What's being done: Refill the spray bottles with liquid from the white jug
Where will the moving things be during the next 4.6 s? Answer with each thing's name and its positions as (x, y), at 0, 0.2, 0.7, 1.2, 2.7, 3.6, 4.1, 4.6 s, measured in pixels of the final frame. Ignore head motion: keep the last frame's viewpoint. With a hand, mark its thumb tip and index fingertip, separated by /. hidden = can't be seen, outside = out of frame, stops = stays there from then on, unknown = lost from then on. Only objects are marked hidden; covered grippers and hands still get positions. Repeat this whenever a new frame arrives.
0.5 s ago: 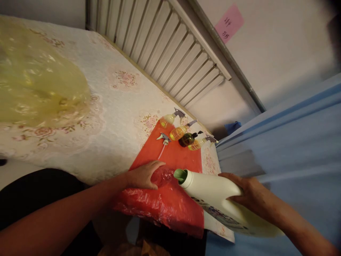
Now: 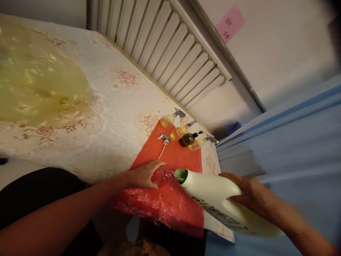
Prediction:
white detergent jug: (226, 201) (227, 201) (227, 202) (227, 202) (226, 201) (226, 202) (221, 206) (228, 220)
left hand: (155, 187)/(166, 163) (156, 187)/(166, 164) (156, 187)/(167, 164) (156, 187)/(166, 163) (157, 187)/(167, 164) (157, 186)/(167, 164) (153, 191)/(163, 161) (146, 190)/(146, 168)
right hand: (232, 196)/(218, 179) (232, 195)/(217, 179) (233, 196)/(218, 179) (232, 196)/(217, 179) (232, 195)/(218, 179) (232, 195)/(218, 179) (227, 201)/(216, 184) (232, 210)/(225, 190)

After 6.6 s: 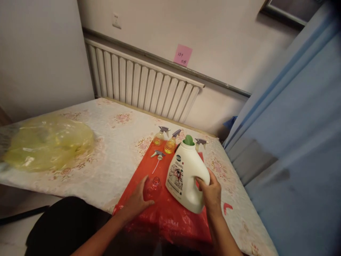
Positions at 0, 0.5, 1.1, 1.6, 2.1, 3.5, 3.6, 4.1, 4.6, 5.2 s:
white detergent jug: (186, 176) (177, 163) stops
clear pink bottle: (153, 188) (151, 189) (152, 189) (156, 205) (156, 194) (157, 191) (156, 191) hidden hidden (155, 194)
grey spray head with tube: (159, 155) (159, 155) (159, 155) (159, 155) (159, 155) hidden (150, 156) (164, 169) (174, 175) (179, 157)
left hand: (152, 200)/(147, 176) (151, 198)/(149, 177) (152, 198)/(148, 178) (155, 215)/(153, 192) (155, 204)/(154, 182) unknown
right hand: (197, 176)/(203, 167) (184, 165)/(191, 160) (179, 185)/(182, 177) (161, 205)/(160, 198) (159, 191)/(157, 187) (157, 191)/(157, 184) (157, 191)/(157, 184) (165, 183)/(165, 175) (170, 189)/(169, 182) (174, 169)/(175, 163)

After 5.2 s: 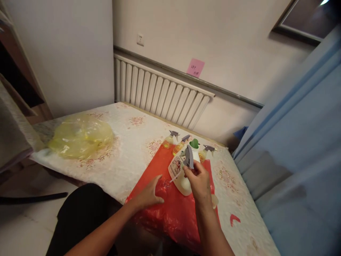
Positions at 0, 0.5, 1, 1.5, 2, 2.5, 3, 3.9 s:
grey spray head with tube: (188, 158) (170, 176) (169, 178) (170, 177) stops
left hand: (162, 201)/(161, 175) (164, 200)/(164, 179) (165, 200)/(164, 179) (165, 199)/(164, 180) (166, 198)/(164, 180) (166, 181)/(168, 180) stops
right hand: (184, 166)/(185, 162) (170, 184)/(169, 176) (169, 185)/(168, 179) (166, 185)/(166, 179) (165, 182)/(169, 181) (166, 183)/(169, 179) stops

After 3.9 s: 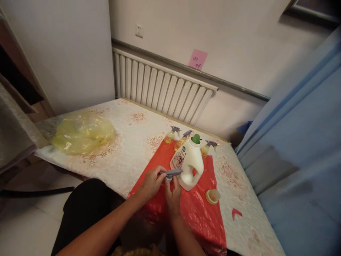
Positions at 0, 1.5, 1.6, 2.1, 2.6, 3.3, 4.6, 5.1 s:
clear pink bottle: (165, 188) (165, 188) (165, 188) (165, 188) (165, 188) (165, 188) (223, 168) (212, 162)
grey spray head with tube: (173, 173) (173, 174) (173, 174) (173, 174) (172, 174) (172, 174) (239, 155) (221, 153)
left hand: (165, 174)/(168, 175) (165, 174)/(167, 175) (165, 174)/(168, 175) (165, 175)/(167, 175) (164, 175)/(166, 176) (158, 171)/(160, 173) (153, 176)/(153, 175) (152, 176)/(153, 174)
right hand: (167, 179)/(168, 174) (166, 178)/(169, 175) (167, 179)/(168, 175) (166, 178)/(168, 176) (166, 178)/(169, 176) (160, 189)/(170, 176) (220, 168)/(224, 161) unknown

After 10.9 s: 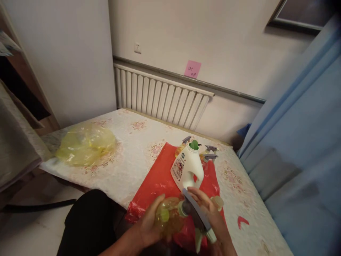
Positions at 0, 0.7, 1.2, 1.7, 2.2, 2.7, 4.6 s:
clear yellow bottle: (169, 216) (160, 191) (156, 178) (153, 175) (151, 173) (149, 168) (155, 188)
grey spray head with tube: hidden (186, 206) (175, 181) (162, 166) (156, 169) (165, 167) (181, 161)

